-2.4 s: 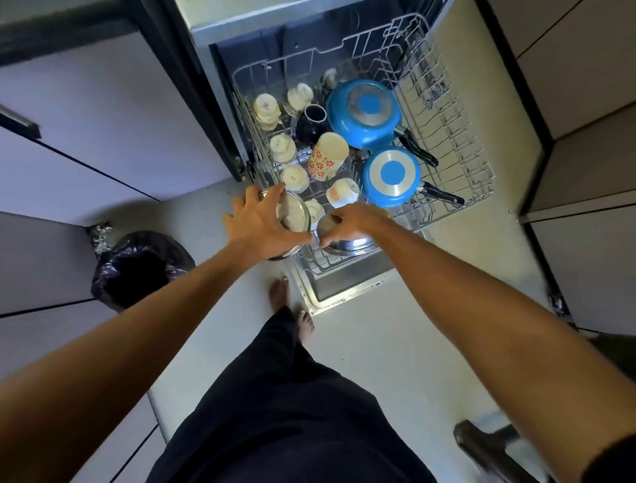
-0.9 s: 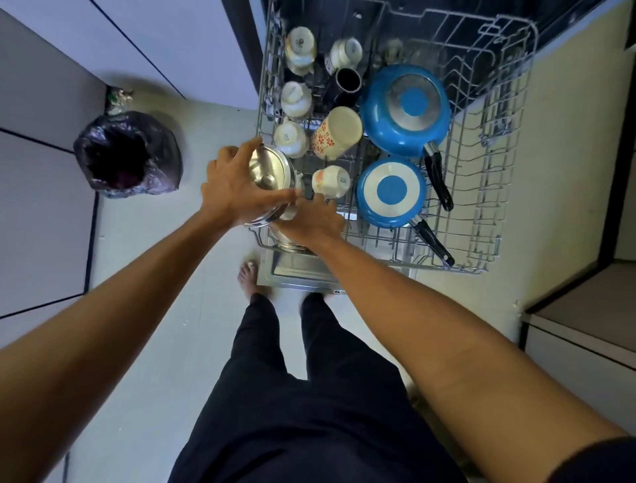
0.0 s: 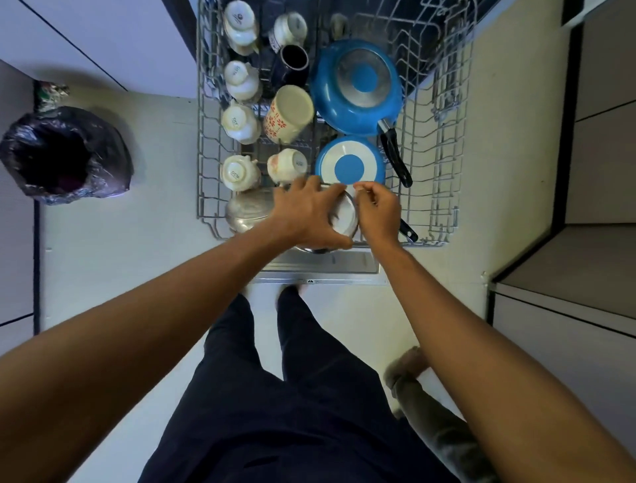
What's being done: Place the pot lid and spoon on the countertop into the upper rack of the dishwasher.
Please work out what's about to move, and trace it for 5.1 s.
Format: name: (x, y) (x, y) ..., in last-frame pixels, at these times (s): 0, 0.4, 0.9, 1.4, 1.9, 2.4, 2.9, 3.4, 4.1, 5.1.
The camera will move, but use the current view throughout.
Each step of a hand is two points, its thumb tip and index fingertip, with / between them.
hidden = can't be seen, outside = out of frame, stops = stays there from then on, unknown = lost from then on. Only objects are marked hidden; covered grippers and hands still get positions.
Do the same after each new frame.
steel pot lid: (333, 217) (335, 239) (346, 225) (343, 227) stops
left hand: (352, 241)/(340, 186) (365, 253)/(348, 224) (372, 239)/(347, 218) (362, 229)/(336, 212) (256, 141)/(250, 143) (1, 79)/(16, 83) outside outside outside unknown
right hand: (359, 186)/(355, 188) (371, 210)/(368, 212) (364, 212)/(361, 212) (364, 212)/(361, 213) (354, 152)/(348, 155) (146, 51)/(144, 55) outside outside outside outside

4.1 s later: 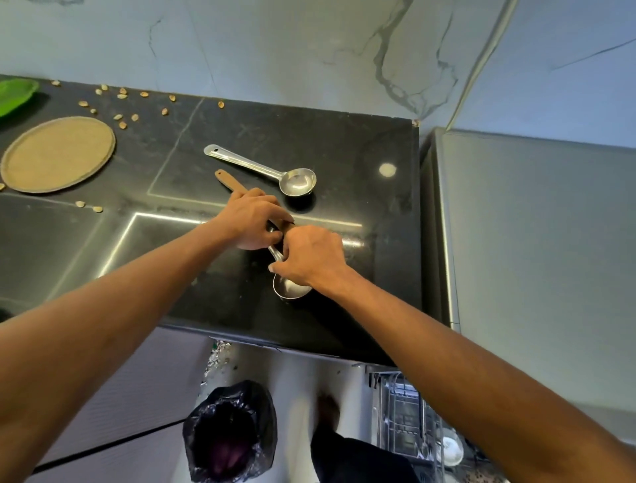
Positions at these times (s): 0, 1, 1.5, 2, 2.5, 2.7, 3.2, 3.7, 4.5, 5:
wooden spoon: (248, 195) (211, 301) outside outside outside outside outside outside outside outside
short steel ladle: (285, 274) (334, 352) outside outside outside outside outside outside (605, 418) (606, 414)
left hand: (282, 235)/(293, 221) (238, 305)/(229, 291) outside outside outside outside outside outside outside outside
right hand: (272, 259)/(289, 250) (332, 363)/(331, 352) outside outside outside outside outside outside outside/(626, 412) outside

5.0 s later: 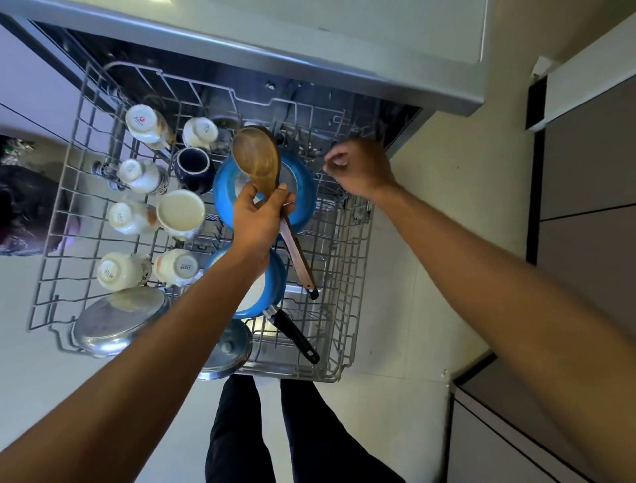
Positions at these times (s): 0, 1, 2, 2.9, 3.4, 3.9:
wooden spoon: (275, 204) (313, 132) (337, 177) (336, 182) stops
left hand: (283, 187)/(280, 185) (335, 122)/(305, 124) (345, 182)/(345, 171) (290, 187)/(298, 185) (116, 245)/(129, 242) outside
right hand: (328, 166)/(327, 161) (369, 180)/(379, 165) (367, 183)/(380, 168) (367, 183)/(380, 167) (331, 215)/(346, 206) (30, 195)/(22, 184)

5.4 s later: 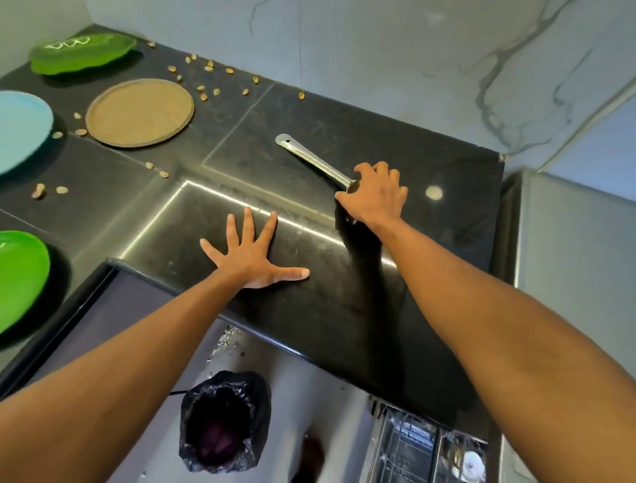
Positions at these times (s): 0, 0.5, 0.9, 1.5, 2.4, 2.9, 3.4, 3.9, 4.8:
long steel ladle: (323, 166) (334, 178) (367, 253) outside outside outside outside hidden hidden
left hand: (310, 274)/(273, 212) (311, 277)/(275, 215) (282, 310)/(274, 285) outside outside outside outside outside outside
right hand: (340, 195)/(356, 171) (348, 212)/(365, 195) (377, 297)/(403, 277) outside outside outside outside outside outside

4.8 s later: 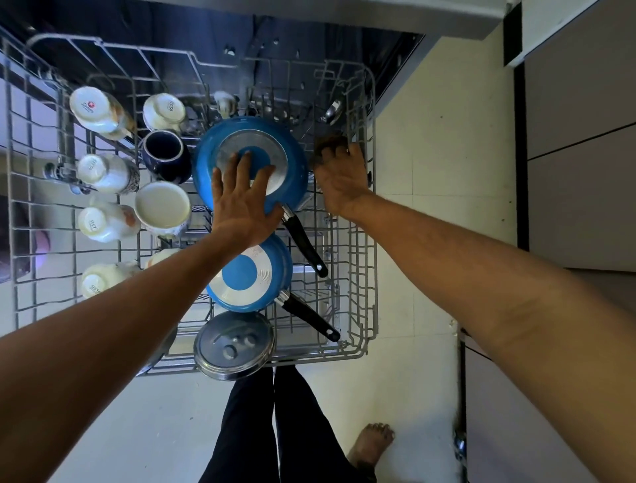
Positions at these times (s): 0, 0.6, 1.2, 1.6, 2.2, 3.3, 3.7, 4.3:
upper dishwasher wire rack: (197, 207) (197, 207) (197, 207) (197, 207) (215, 207) (218, 164) (213, 100) (214, 41)
left hand: (279, 203)/(269, 165) (239, 243)/(241, 230) (181, 380)/(178, 358) (172, 399)/(172, 366) (178, 409)/(172, 368) (178, 341)/(182, 301) (183, 276)/(178, 226) (184, 174)/(172, 101)
right hand: (336, 192)/(324, 169) (346, 222)/(343, 207) (261, 355)/(271, 334) (224, 380)/(246, 334) (251, 388)/(281, 347) (260, 324)/(283, 284) (256, 265)/(280, 214) (253, 163)/(272, 90)

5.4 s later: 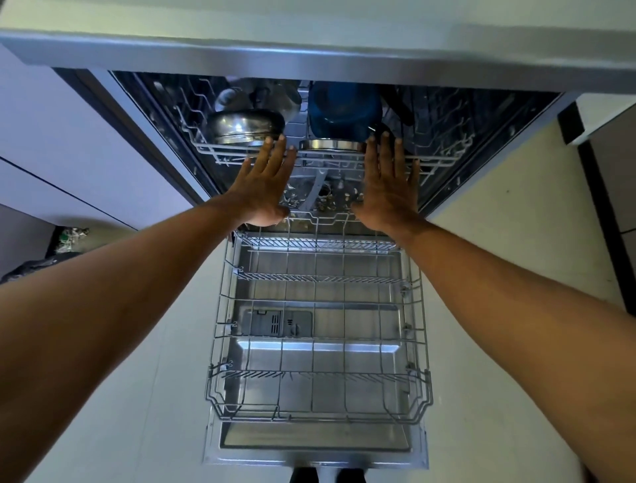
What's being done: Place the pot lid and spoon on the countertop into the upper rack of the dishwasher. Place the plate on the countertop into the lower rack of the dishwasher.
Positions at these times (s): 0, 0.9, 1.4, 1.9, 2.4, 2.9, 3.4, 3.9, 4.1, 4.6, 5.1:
left hand: (288, 213)/(291, 144) (225, 327)/(234, 318) (111, 457)/(133, 442) outside outside outside outside outside outside outside outside
right hand: (348, 204)/(375, 138) (348, 325)/(348, 322) (243, 386)/(249, 381) outside outside outside outside outside outside outside outside

